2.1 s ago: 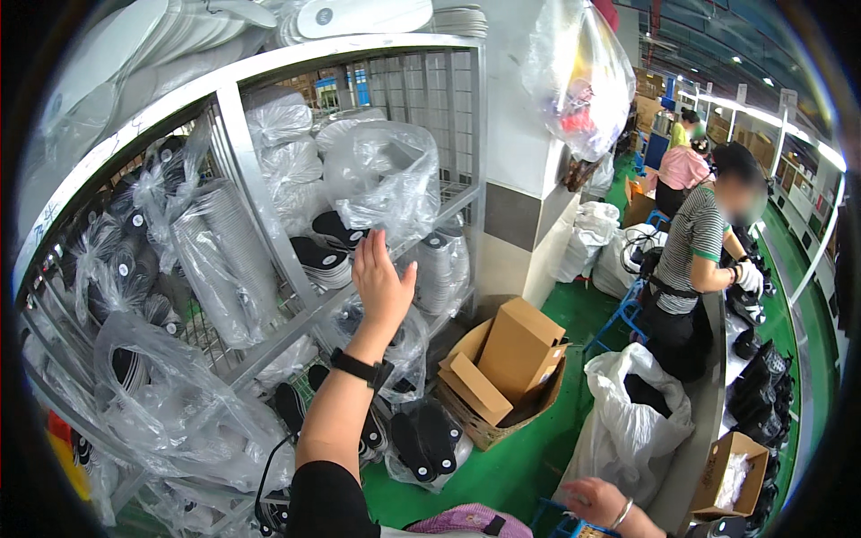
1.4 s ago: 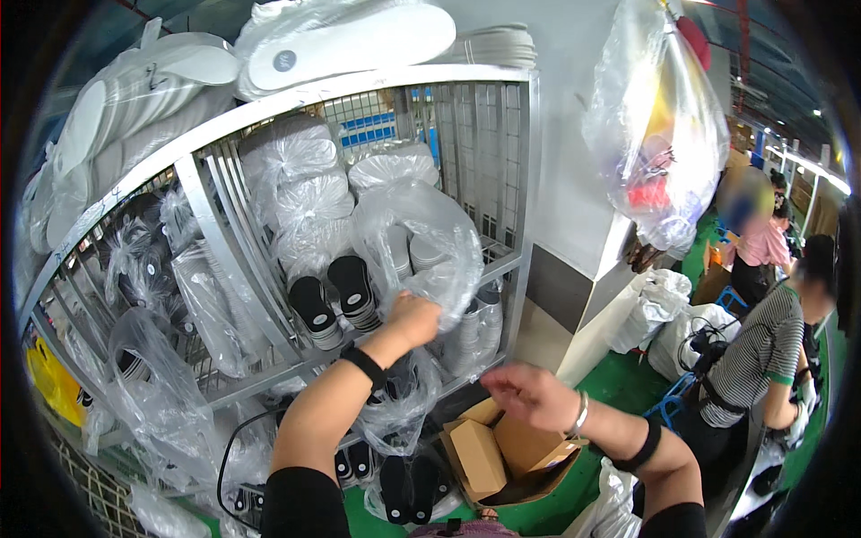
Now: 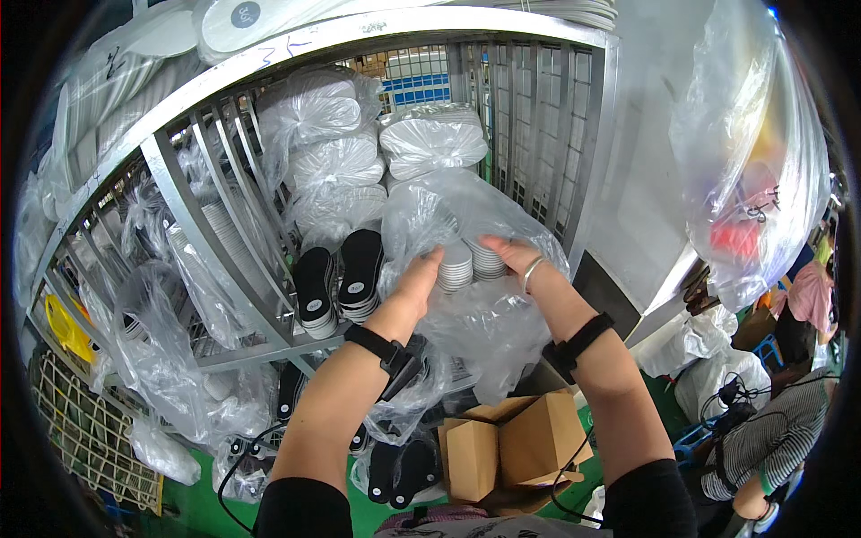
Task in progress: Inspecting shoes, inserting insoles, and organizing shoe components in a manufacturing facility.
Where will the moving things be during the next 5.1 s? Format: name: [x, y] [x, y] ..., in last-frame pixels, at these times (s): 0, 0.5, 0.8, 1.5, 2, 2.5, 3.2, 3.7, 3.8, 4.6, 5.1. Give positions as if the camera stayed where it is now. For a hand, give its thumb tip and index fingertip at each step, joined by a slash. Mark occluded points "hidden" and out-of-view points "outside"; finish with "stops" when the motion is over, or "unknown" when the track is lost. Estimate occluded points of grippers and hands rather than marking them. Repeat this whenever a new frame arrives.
large clear plastic bag of insoles: [471, 269] [473, 270] [468, 272] [456, 277] [449, 275] [457, 290] [453, 325] stops
stack of black and grey insoles: [455, 262] [455, 262] [448, 264] [430, 250] [424, 266] [354, 276] [369, 376] [453, 536] outside hidden hidden
stack of black and grey insoles: [488, 257] [488, 257] [481, 257] [468, 250] [477, 257] [475, 285] [628, 456] outside outside hidden hidden
left hand: [444, 248]/[440, 253] [460, 266]/[431, 250] [436, 249]/[435, 260] [425, 226]/[429, 228] [430, 249]/[430, 250] [331, 271]/[350, 249] [316, 417]/[357, 382] [373, 535]/[401, 532] outside unknown
right hand: [480, 238]/[481, 247] [491, 245]/[503, 247] [485, 244]/[499, 249] [488, 241]/[501, 216] [493, 283]/[494, 232] [515, 324]/[503, 274] [736, 435]/[717, 393] outside outside unknown

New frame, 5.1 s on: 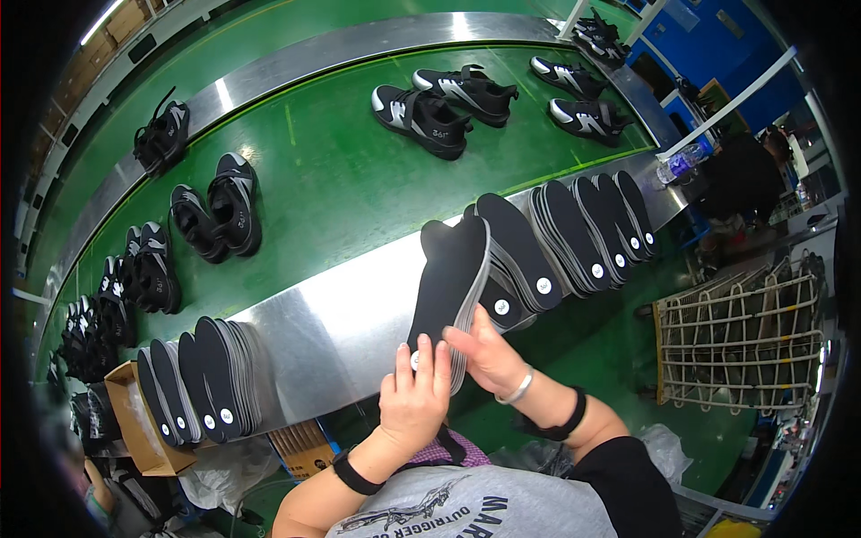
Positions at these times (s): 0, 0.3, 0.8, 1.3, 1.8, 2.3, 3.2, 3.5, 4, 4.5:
large clear plastic bag of insoles: hidden hidden hidden hidden hidden hidden [308, 420] [365, 363] [342, 317] [339, 305]
stack of black and grey insoles: [451, 296] [474, 274] [484, 243] hidden hidden hidden [457, 269] stops
left hand: [435, 381]/[436, 345] [453, 403]/[446, 367] [382, 406]/[362, 386] unknown
right hand: [448, 333]/[448, 300] [492, 306]/[476, 268] [498, 263]/[498, 228] [328, 472]/[301, 458] outside outside [379, 401]/[359, 390] [465, 454]/[456, 460] [344, 289]/[339, 263] [369, 337]/[358, 317]

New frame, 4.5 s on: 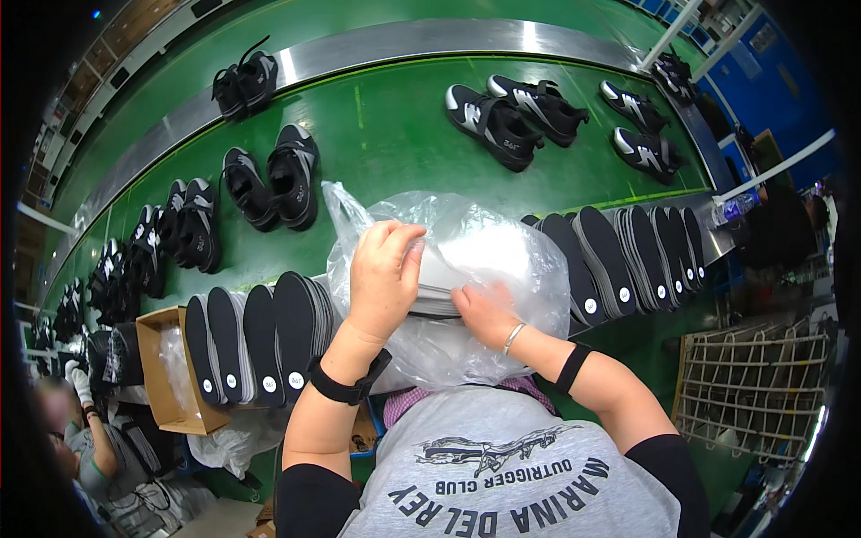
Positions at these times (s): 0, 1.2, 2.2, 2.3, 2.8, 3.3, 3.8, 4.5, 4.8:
large clear plastic bag of insoles: [451, 282] [455, 307] [470, 290] stops
stack of black and grey insoles: [565, 269] [565, 269] [557, 280] [560, 280] [557, 242] [545, 256] [515, 309] [485, 350] [479, 336]
stack of black and grey insoles: [604, 260] [604, 260] [584, 269] [581, 268] [644, 264] [579, 248] [549, 270] [539, 266] [502, 296]
left hand: [417, 248]/[420, 234] [390, 328]/[387, 325] [549, 265]/[530, 235] [551, 266]/[534, 236] [514, 240]/[477, 201] [509, 227]/[499, 218] [476, 304]/[476, 285] [445, 358]/[444, 330] [445, 327]/[445, 319]
right hand: [467, 318]/[461, 297] [601, 281]/[595, 269] [601, 281]/[609, 258] [601, 279]/[608, 257] [665, 290]/[647, 254] [643, 261]/[599, 242] [608, 268]/[569, 261] [569, 272]/[553, 263] [535, 313]/[506, 285]

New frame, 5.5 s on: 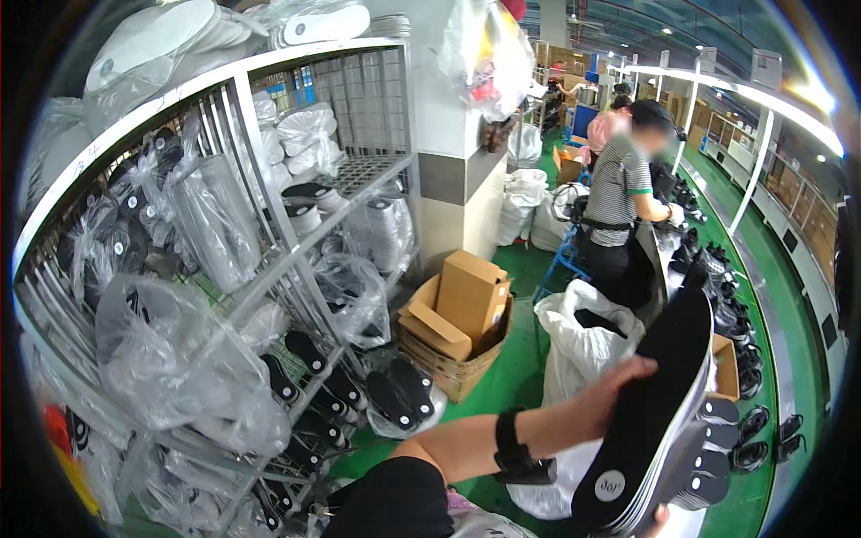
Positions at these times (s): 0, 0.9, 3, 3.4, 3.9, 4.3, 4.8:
large clear plastic bag of insoles: [611, 447] [378, 128] [355, 188] [355, 188] [355, 188] hidden hidden
stack of black and grey insoles: [652, 410] [373, 77] [299, 185] [299, 185] [299, 185] hidden hidden
stack of black and grey insoles: [592, 498] [490, 294] [316, 204] [316, 204] [316, 204] hidden hidden
clear plastic bag: [352, 299] [352, 299] [350, 316] [358, 303] [443, 286] [487, 390] outside
thick stack of black and grey insoles: hidden hidden [335, 326] [353, 313] [425, 333] [488, 257] [689, 505]
thick stack of black and grey insoles: hidden hidden [360, 304] [370, 298] [471, 283] [512, 422] outside
left hand: [647, 361]/[663, 375] [367, 56]/[368, 57] [331, 321]/[317, 332] [354, 305]/[354, 310] [410, 336]/[415, 335] [460, 309]/[475, 315] [646, 500]/[638, 507]
right hand: [623, 464]/[615, 445] [498, 284]/[485, 286] [354, 304]/[358, 300] [364, 294]/[364, 291] [474, 297]/[472, 293] [505, 432]/[511, 434] outside

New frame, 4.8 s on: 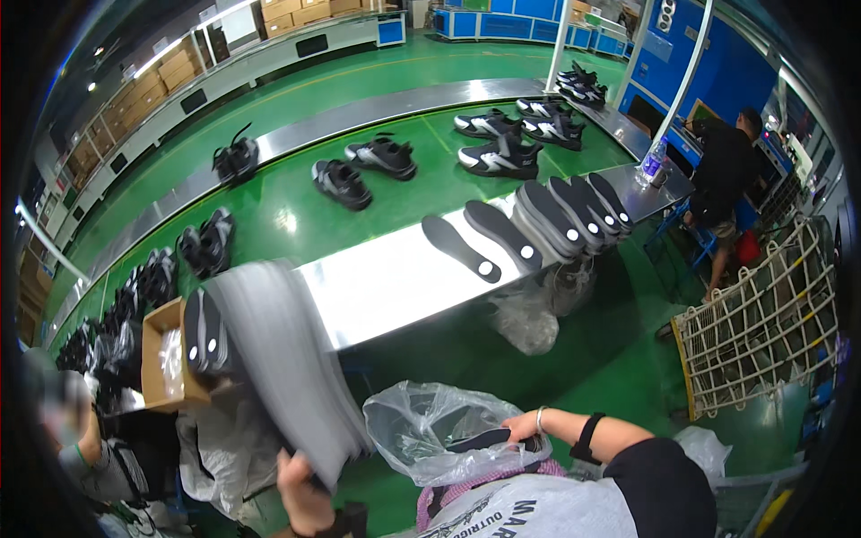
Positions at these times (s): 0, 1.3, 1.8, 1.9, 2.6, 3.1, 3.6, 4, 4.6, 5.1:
clear plastic bag: [451, 430] [455, 343] [468, 398] [475, 388] hidden hidden hidden hidden hidden hidden
thick stack of black and grey insoles: [285, 370] [514, 213] stops
thick stack of black and grey insoles: [478, 441] [506, 351] [406, 224] [400, 198] [473, 228] stops
black and silver sneaker: [342, 183] [342, 183] [342, 183] [342, 183] [342, 183] [328, 189] [419, 169] [401, 168] stops
black and silver sneaker: [382, 156] [382, 156] [382, 156] [382, 156] [382, 156] [382, 156] [440, 147] [425, 144] stops
black and silver sneaker: [215, 239] [215, 239] [215, 239] [215, 239] [215, 239] [215, 239] [215, 239] [215, 239] [204, 236] [200, 231]
left hand: [304, 454]/[317, 438] [505, 376]/[511, 326] [381, 243]/[411, 235] [374, 193]/[388, 196] [405, 203]/[372, 214] [339, 202]/[321, 203] [435, 186]/[426, 178] [246, 222]/[241, 221] [213, 277]/[211, 277] [204, 264]/[194, 257]
right hand: [509, 450]/[502, 439] [545, 367]/[519, 332] [525, 419]/[513, 410] [553, 434]/[547, 435] [539, 360]/[535, 359] [529, 298]/[525, 297] [504, 262]/[499, 263] [477, 264]/[470, 265] [453, 275]/[448, 276] [467, 292]/[460, 290]

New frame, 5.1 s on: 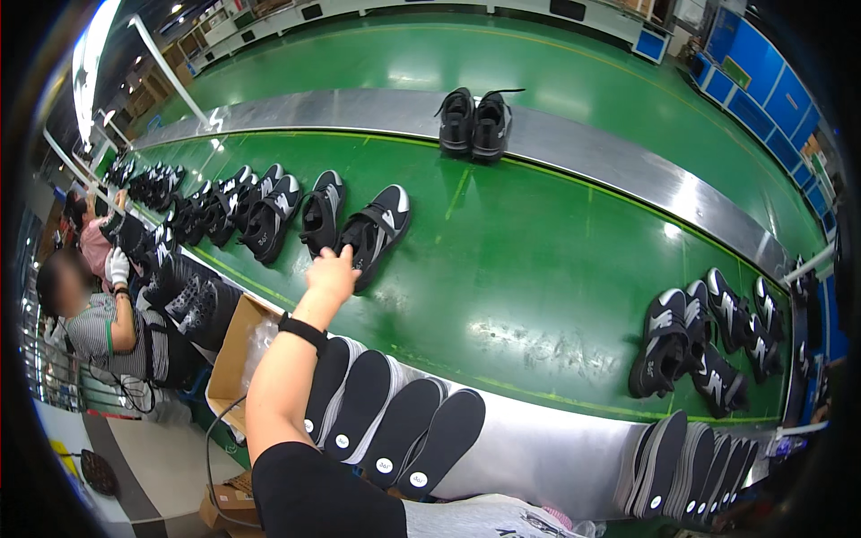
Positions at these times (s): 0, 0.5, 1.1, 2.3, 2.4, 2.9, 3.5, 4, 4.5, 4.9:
black and silver sneaker: [373, 235] [420, 280] hidden hidden hidden hidden hidden hidden hidden hidden
knotted clear bag of black insoles: hidden hidden [658, 449] [658, 449] [658, 449] [658, 449] [657, 451] [662, 492] outside outside
left hand: [356, 273]/[345, 252] outside outside unknown
right hand: [602, 502]/[598, 488] outside outside unknown

